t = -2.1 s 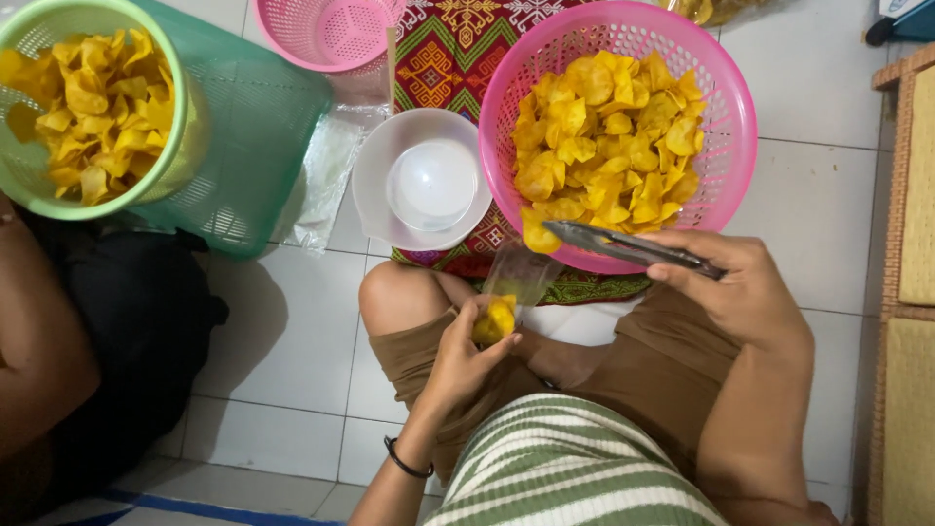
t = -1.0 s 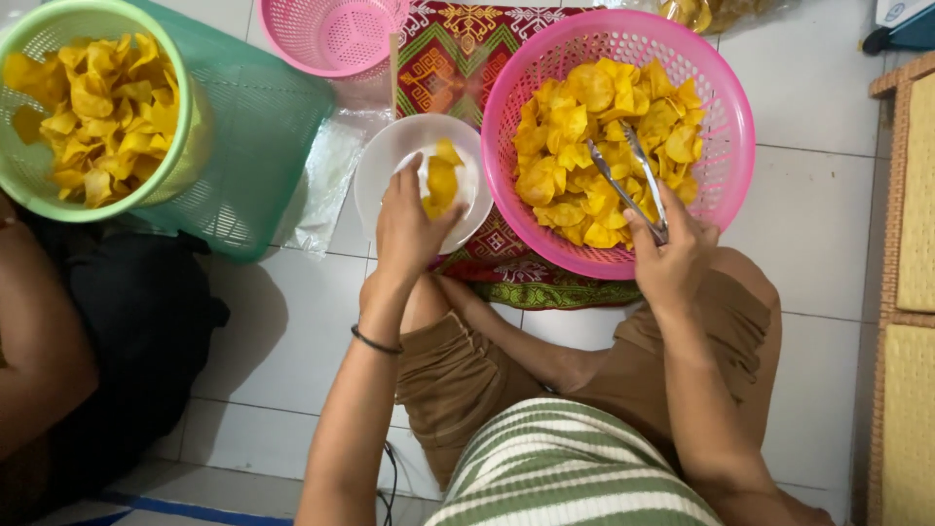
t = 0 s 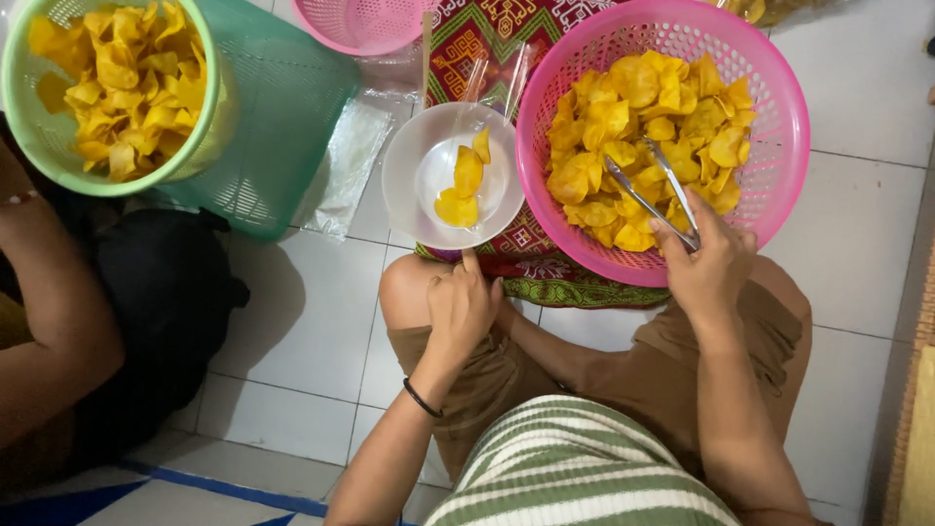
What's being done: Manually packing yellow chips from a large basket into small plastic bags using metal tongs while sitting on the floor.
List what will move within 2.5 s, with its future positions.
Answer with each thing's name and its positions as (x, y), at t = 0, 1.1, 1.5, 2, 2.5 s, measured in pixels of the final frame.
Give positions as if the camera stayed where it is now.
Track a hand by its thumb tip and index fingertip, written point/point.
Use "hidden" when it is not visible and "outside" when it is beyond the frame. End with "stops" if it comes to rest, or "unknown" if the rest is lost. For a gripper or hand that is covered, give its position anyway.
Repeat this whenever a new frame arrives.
metal tongs: (659, 196) (768, 204) (781, 218) (696, 224) (680, 227)
left hand: (501, 285)/(462, 244) (476, 281)/(449, 243) (464, 282)/(456, 257) (459, 277)/(461, 259) (451, 294)/(464, 263)
right hand: (651, 225)/(685, 193) (749, 242)/(832, 225) (763, 248)/(843, 227) (676, 239)/(716, 190) (642, 242)/(700, 183)

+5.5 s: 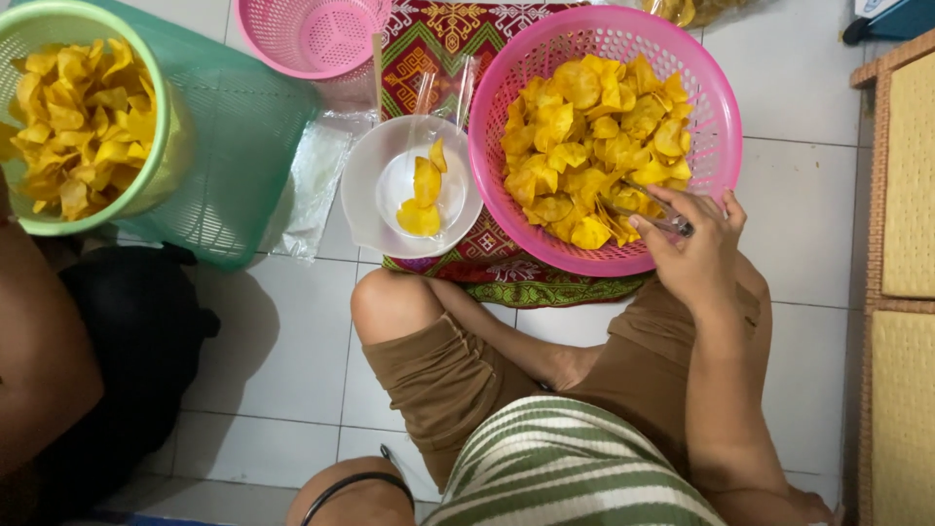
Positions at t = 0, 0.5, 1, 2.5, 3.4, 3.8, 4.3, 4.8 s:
metal tongs: (653, 209) (651, 204) (653, 204) (727, 190) (715, 171) (729, 180) (737, 187) (737, 188)
small clear bag of chips: (432, 155) (432, 155) (432, 155) (343, 284) (334, 284) (350, 269) (356, 273) (372, 275)
right hand: (628, 225)/(647, 194) (625, 217)/(644, 187) (625, 217)/(645, 186) (713, 205)/(742, 166) (705, 182)/(722, 157) (730, 188)/(741, 165) (731, 190)/(745, 172) (724, 201)/(757, 165)

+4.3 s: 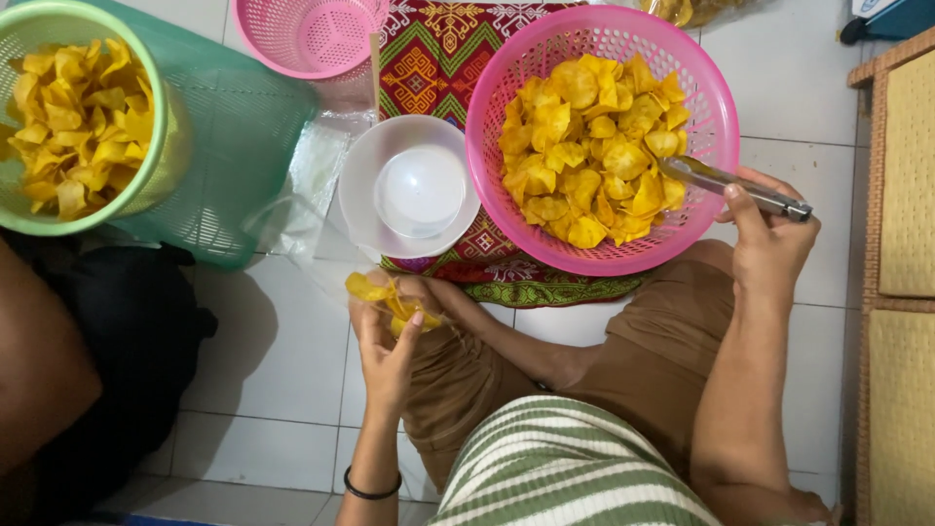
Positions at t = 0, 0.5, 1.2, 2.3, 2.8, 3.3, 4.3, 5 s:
metal tongs: (735, 188) (736, 189) (736, 191) (730, 178) (747, 176) (710, 185) (704, 189) (695, 193)
small clear bag of chips: (354, 276) (369, 278) (381, 277) (389, 274) (389, 276) (388, 276) (401, 278) (404, 279)
left hand: (418, 318)/(398, 292) (422, 323)/(404, 295) (431, 325)/(411, 299) (435, 325)/(413, 294) (435, 325)/(416, 297) (434, 328)/(414, 300) (444, 326)/(427, 304) (444, 328)/(428, 305)
right hand: (729, 191)/(743, 174) (722, 203)/(755, 166) (724, 200)/(747, 174) (723, 182)/(740, 162) (754, 178)/(757, 164) (709, 191)/(722, 167) (699, 195)/(705, 174) (688, 200)/(698, 177)

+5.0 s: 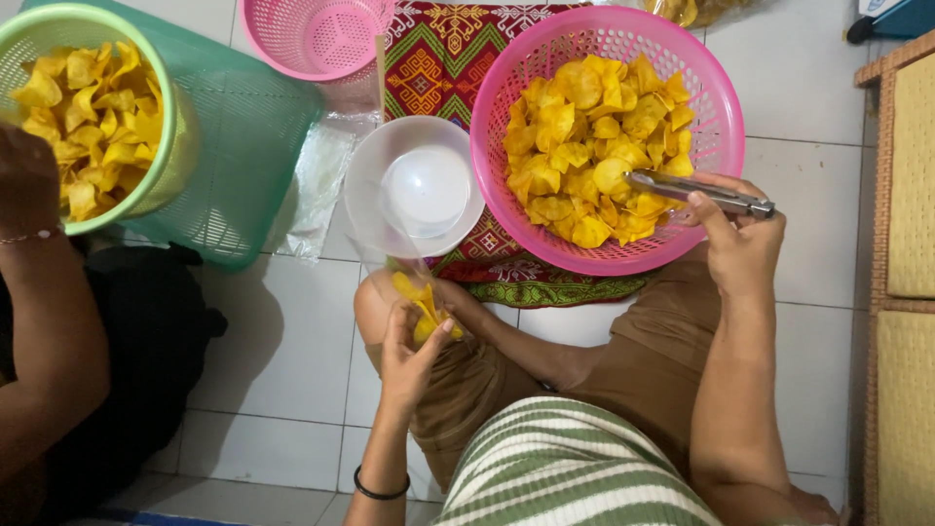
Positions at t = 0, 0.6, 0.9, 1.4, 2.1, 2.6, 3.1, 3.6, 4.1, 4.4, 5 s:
metal tongs: (700, 193) (736, 183) (709, 191) (694, 192) (708, 205) (696, 226) (693, 191) (646, 203) (626, 206) (609, 208) (614, 181)
small clear bag of chips: (408, 278) (450, 291) (452, 290) (456, 291) (490, 289) (521, 303) (464, 242) (432, 135) (430, 146) stops
round yellow chip: (611, 175) (611, 175) (611, 175) (601, 180) (588, 188) (571, 228) (462, 218) (433, 117) stops
left hand: (448, 326)/(432, 304) (475, 334)/(456, 299) (476, 335)/(458, 299) (478, 338)/(462, 306) (499, 345)/(484, 306) (522, 354)/(510, 306) (490, 308)/(462, 257) (446, 206)/(410, 169) (425, 279)/(412, 274) (454, 291)/(430, 257) (456, 292)/(434, 255)
right hand: (692, 199)/(702, 177) (739, 189)/(750, 167) (703, 200)/(718, 170) (688, 198)/(698, 175) (743, 211)/(722, 190) (727, 230)/(707, 205) (699, 194)/(706, 172) (637, 204)/(651, 185) (613, 212)/(624, 194) (596, 213)/(602, 193) (596, 191)/(600, 173)

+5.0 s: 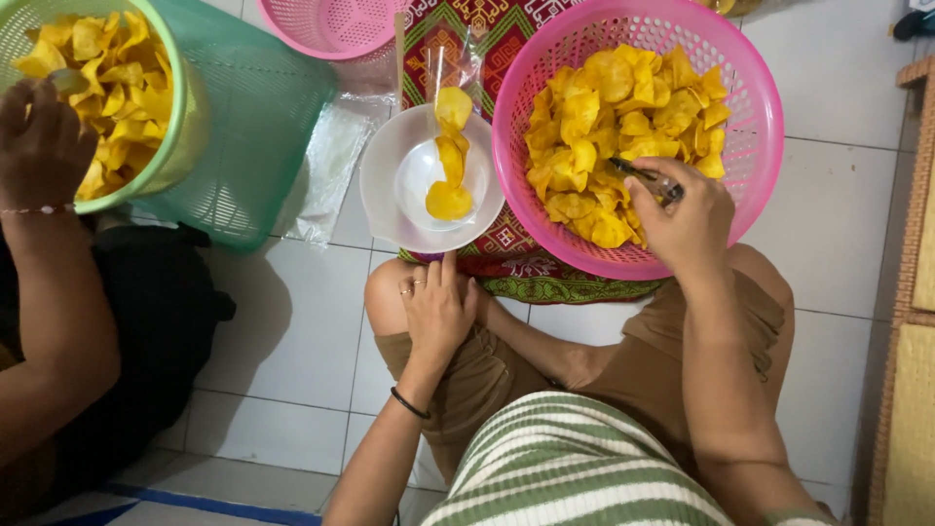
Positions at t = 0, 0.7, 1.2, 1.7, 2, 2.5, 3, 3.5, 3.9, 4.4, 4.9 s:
metal tongs: (647, 178) (650, 167) (656, 217) (642, 222) (639, 222) (643, 228) (643, 232) (645, 231) (648, 237) (668, 214) (668, 214)
small clear bag of chips: (451, 140) (451, 140) (451, 140) (451, 140) (449, 129) (342, 9) (359, 37) (367, 51) stops
round yellow chip: (453, 107) (453, 107) (453, 107) (453, 107) (451, 99) outside hidden hidden hidden hidden hidden
left hand: (473, 285)/(452, 246) (485, 261)/(466, 248) (483, 295)/(466, 259) (434, 144)/(409, 112) (447, 64)/(410, 25) outside unknown
right hand: (627, 188)/(633, 170) (634, 174)/(639, 161) (634, 232)/(678, 184) (625, 244)/(665, 197) (626, 247)/(667, 197) (627, 251)/(670, 202) (626, 257)/(668, 206) (629, 256)/(670, 204) (627, 263)/(676, 205) (766, 204)/(783, 194) (727, 191)/(732, 193)

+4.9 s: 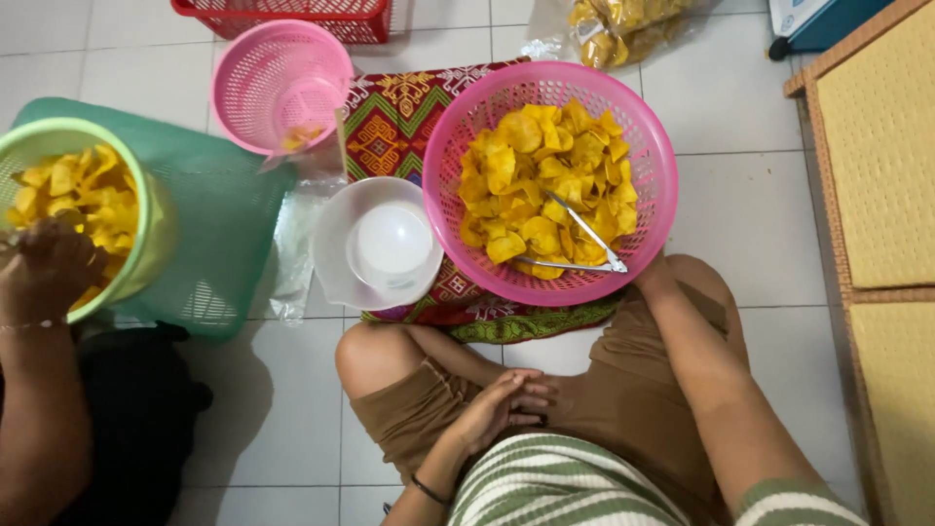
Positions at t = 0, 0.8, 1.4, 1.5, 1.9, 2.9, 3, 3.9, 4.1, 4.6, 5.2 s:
empty clear plastic bag: hidden hidden (590, 329) (567, 343) (519, 355) (506, 370) (507, 370) (441, 402) (437, 392) (477, 397) (527, 436)
empty clear plastic bag: hidden hidden hidden hidden hidden hidden hidden (742, 262) (743, 209) hidden hidden
left hand: (517, 378)/(542, 378) (515, 373)/(541, 374) (536, 371)/(541, 359) (551, 378)/(540, 349) (530, 376)/(507, 333) (483, 375)/(487, 374) (486, 377)/(490, 365) (408, 386)/(409, 385) (418, 392)/(409, 387) (471, 404)/(467, 356) (507, 452)/(521, 444)
right hand: (633, 217)/(640, 217) (629, 241)/(631, 231) (586, 329)/(590, 321) (580, 336)/(583, 330) (521, 361)/(521, 358) (545, 411)/(530, 398) (545, 398)/(533, 387) (763, 263)/(751, 250) (742, 214)/(741, 190) (671, 219)/(673, 205) (560, 441)/(530, 396)

